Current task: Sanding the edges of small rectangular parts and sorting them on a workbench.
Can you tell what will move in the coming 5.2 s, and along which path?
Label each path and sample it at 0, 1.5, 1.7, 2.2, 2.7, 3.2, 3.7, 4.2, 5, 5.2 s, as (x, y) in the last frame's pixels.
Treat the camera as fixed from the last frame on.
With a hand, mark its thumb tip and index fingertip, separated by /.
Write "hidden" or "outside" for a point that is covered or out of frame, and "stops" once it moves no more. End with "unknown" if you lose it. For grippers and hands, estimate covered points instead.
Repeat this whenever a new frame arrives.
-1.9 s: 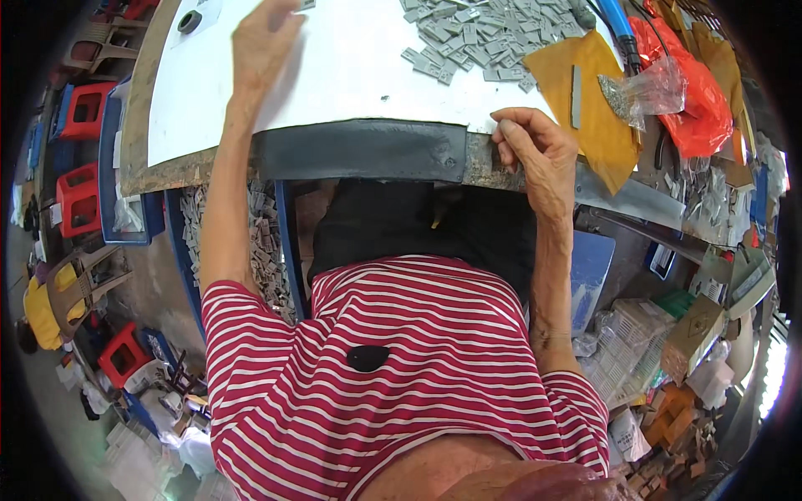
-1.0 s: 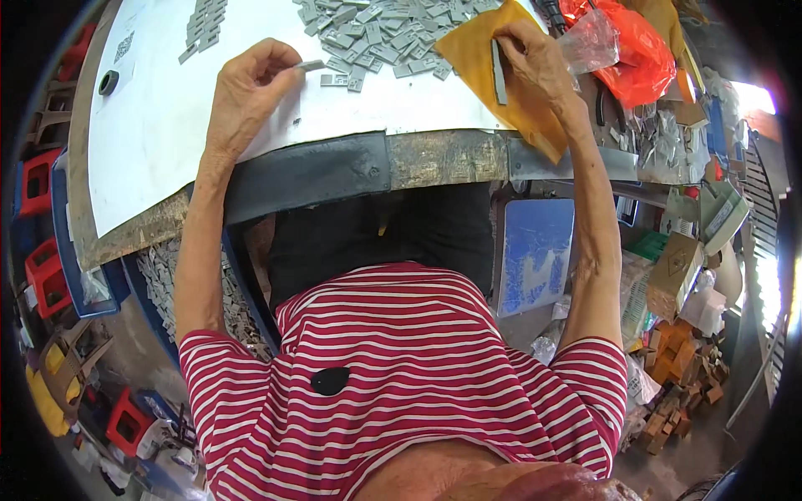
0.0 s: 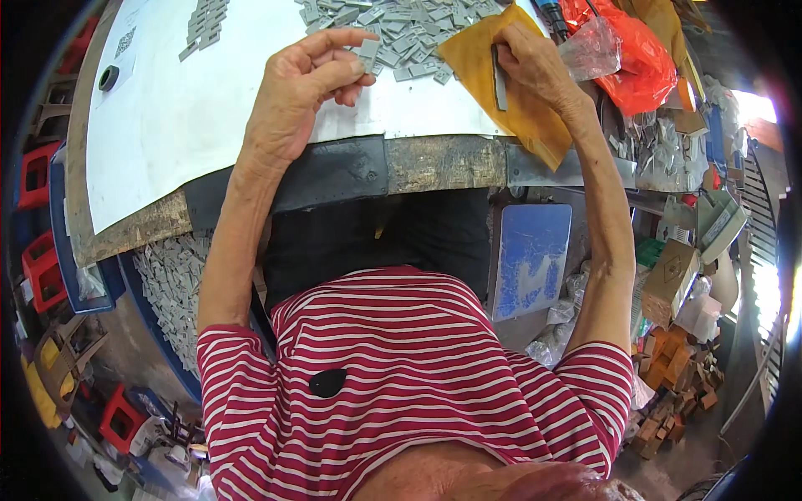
small grey rectangular part: (368, 53) (368, 86) (365, 84) (368, 84) (369, 88) (383, 89) (369, 83) (203, 81) (184, 57) (185, 54)
tiny metal insert: hidden (407, 77) (387, 83) (381, 79) hidden hidden hidden hidden hidden hidden
left hand: (356, 62)/(369, 41) (367, 68)/(372, 72) (362, 66)/(368, 71) (370, 67)/(373, 70) (369, 70)/(374, 73) (386, 90)/(390, 66) (367, 86)/(363, 66) (217, 77)/(213, 73) (190, 59)/(186, 56) (188, 57)/(183, 50)
right hand: (504, 46)/(502, 38) (420, 78)/(414, 80) (398, 82)/(394, 82) (388, 80)/(390, 73) (386, 80)/(385, 78) (405, 76)/(399, 75) (407, 64)/(392, 65) (431, 79)/(417, 77) (462, 104)/(446, 100) (472, 106)/(456, 101)

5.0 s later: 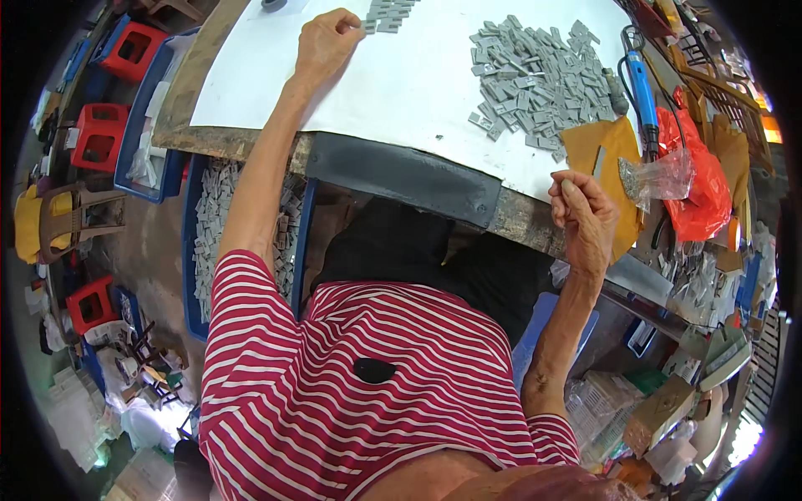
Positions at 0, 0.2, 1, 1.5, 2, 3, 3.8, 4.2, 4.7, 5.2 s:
small grey rectangular part: hidden hidden hidden (540, 105) (544, 129) (533, 159) (534, 157) (535, 161) stops
tiny metal insert: hidden hidden hidden hidden hidden (560, 158) (533, 153) (532, 157) hidden hidden
left hand: (362, 32)/(358, 27) (361, 30)/(358, 21) (501, 68)/(497, 62) (520, 99)/(525, 93) (525, 123)/(533, 115) (521, 140)/(526, 138) (519, 144)/(525, 143) (523, 147)/(528, 144) (522, 156)/(526, 152) (525, 154)/(530, 152)
right hand: (570, 184)/(558, 176) (575, 188)/(564, 179) (622, 188)/(615, 181) (611, 149)/(613, 142) (606, 147)/(605, 141) (575, 164)/(565, 159) (540, 160)/(537, 152) (542, 160)/(539, 153) (538, 166)/(535, 159) (536, 162)/(533, 158)

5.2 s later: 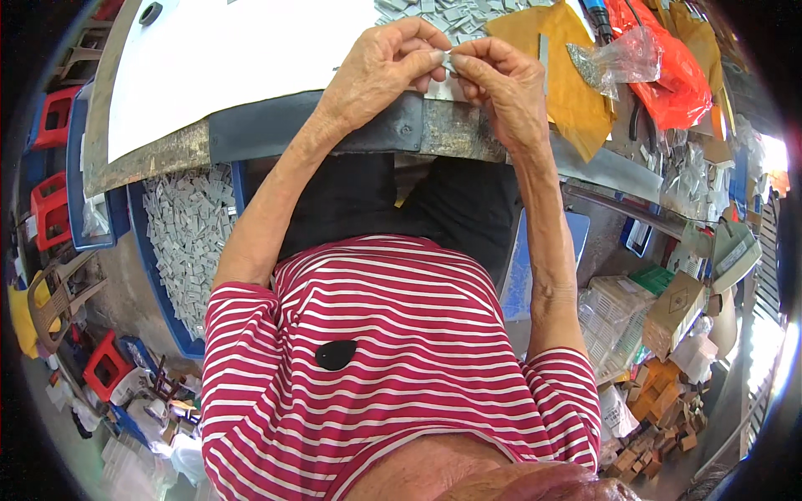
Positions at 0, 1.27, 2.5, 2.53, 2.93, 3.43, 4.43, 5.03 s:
small grey rectangular part: (447, 60) (235, 15) outside stops
small grey rectangular part: (378, 37) (378, 37) (378, 37) (378, 37) (378, 37) (378, 37) (378, 36) (388, 24)
left hand: (439, 55)/(448, 53) (239, 22)/(232, 16) outside outside (321, 11)/outside (364, 24)/(365, 13) (375, 43)/(373, 30) (388, 30)/(385, 28)
right hand: (457, 61)/(453, 59) (451, 60)/(438, 59) (554, 58)/(542, 53) (563, 53)/(553, 48) (551, 36)/(549, 31) (550, 36)/(548, 32) (546, 36)/(549, 27) (547, 40)/(535, 37)

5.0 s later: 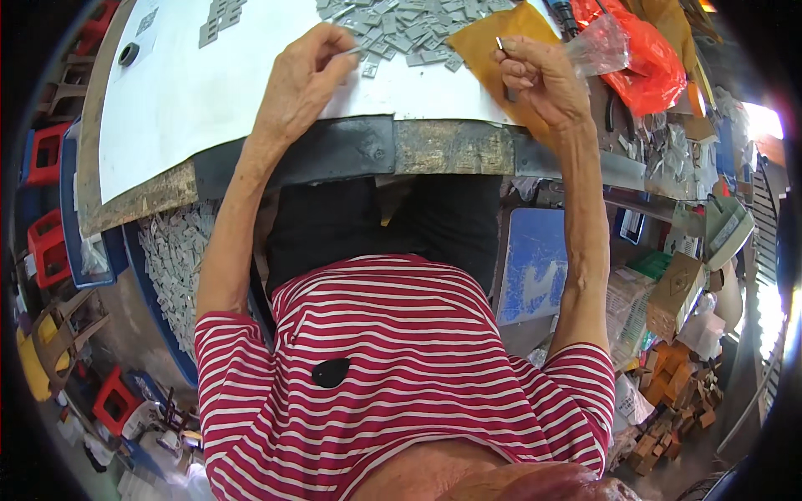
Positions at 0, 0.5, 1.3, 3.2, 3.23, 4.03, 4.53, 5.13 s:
small grey rectangular part: (355, 51) (385, 65) (393, 69) (379, 67) (374, 65) (213, 51) (210, 46) (206, 47)
tiny metal insert: (500, 44) (416, 68) (410, 68) hidden hidden hidden hidden hidden
left hand: (355, 57)/(353, 54) (380, 60)/(396, 56) (389, 68)/(397, 57) (372, 71)/(370, 55) (368, 70)/(364, 55) (214, 54)/(210, 48) (212, 50)/(209, 44) (303, 36)/(307, 26)
right hand: (512, 46)/(501, 45) (426, 68)/(423, 69) (418, 69)/(416, 72) (400, 61)/(396, 62) (399, 60)/(395, 61) (418, 71)/(409, 70) (416, 74)/(408, 72) (434, 75)/(426, 71)

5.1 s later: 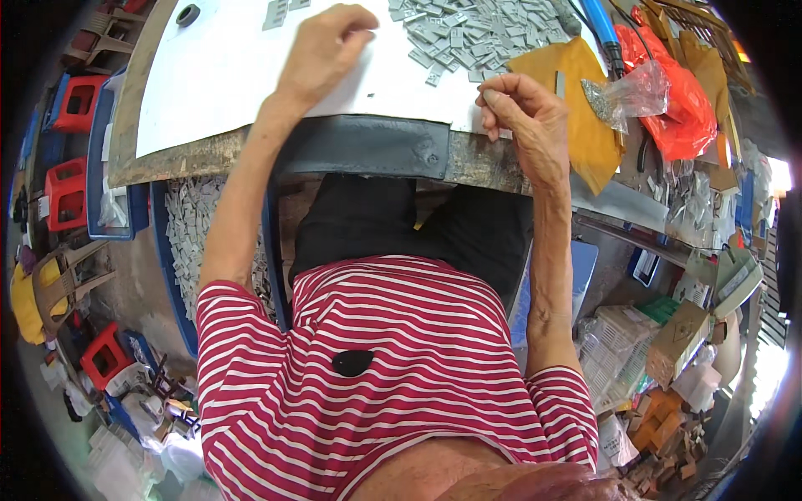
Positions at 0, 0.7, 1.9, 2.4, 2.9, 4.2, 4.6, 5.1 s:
small grey rectangular part: hidden hidden (430, 35) (431, 58) (448, 75) stops
tiny metal insert: hidden hidden hidden hidden (550, 70) (455, 81) hidden hidden
left hand: (371, 33)/(375, 24) (423, 50)/(422, 41) (431, 47)/(427, 39) (435, 68)/(437, 51) (441, 73)/(450, 62) (445, 76)/(452, 65) stops
right hand: (491, 93)/(484, 88) (573, 76)/(570, 69) (565, 74)/(564, 65) (566, 67)/(569, 67) (561, 71)/(551, 74) (462, 81)/(463, 79) stops

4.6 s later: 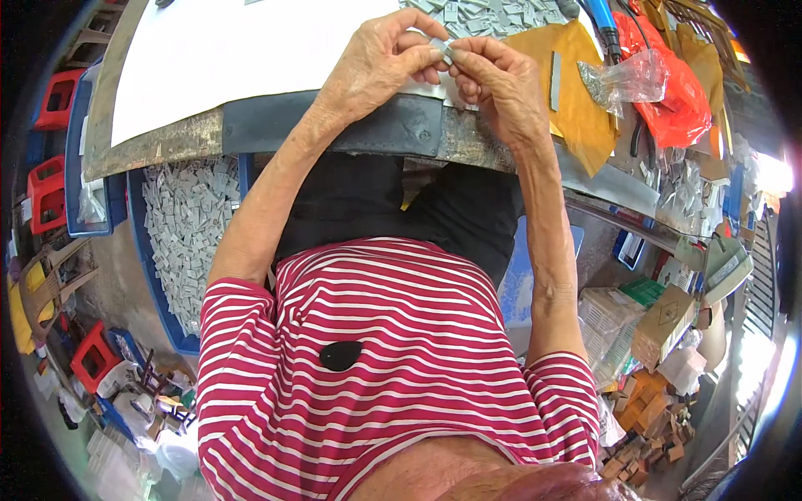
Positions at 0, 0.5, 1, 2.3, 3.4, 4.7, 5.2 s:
small grey rectangular part: (442, 51) (445, 52) (449, 54) (255, 23) hidden (259, 2) (259, 2)
left hand: (437, 51)/(442, 38) (441, 52)/(444, 38) (443, 61)/(439, 49) (258, 28)/(252, 19) (296, 18)/(298, 5) (420, 36)/(420, 24) (421, 41)/(418, 29)
right hand: (460, 53)/(452, 51) (462, 53)/(454, 52) (463, 53)/(458, 53) (465, 55)/(452, 52) (466, 59)/(454, 54) (562, 56)/(559, 47) (562, 55)/(562, 47)

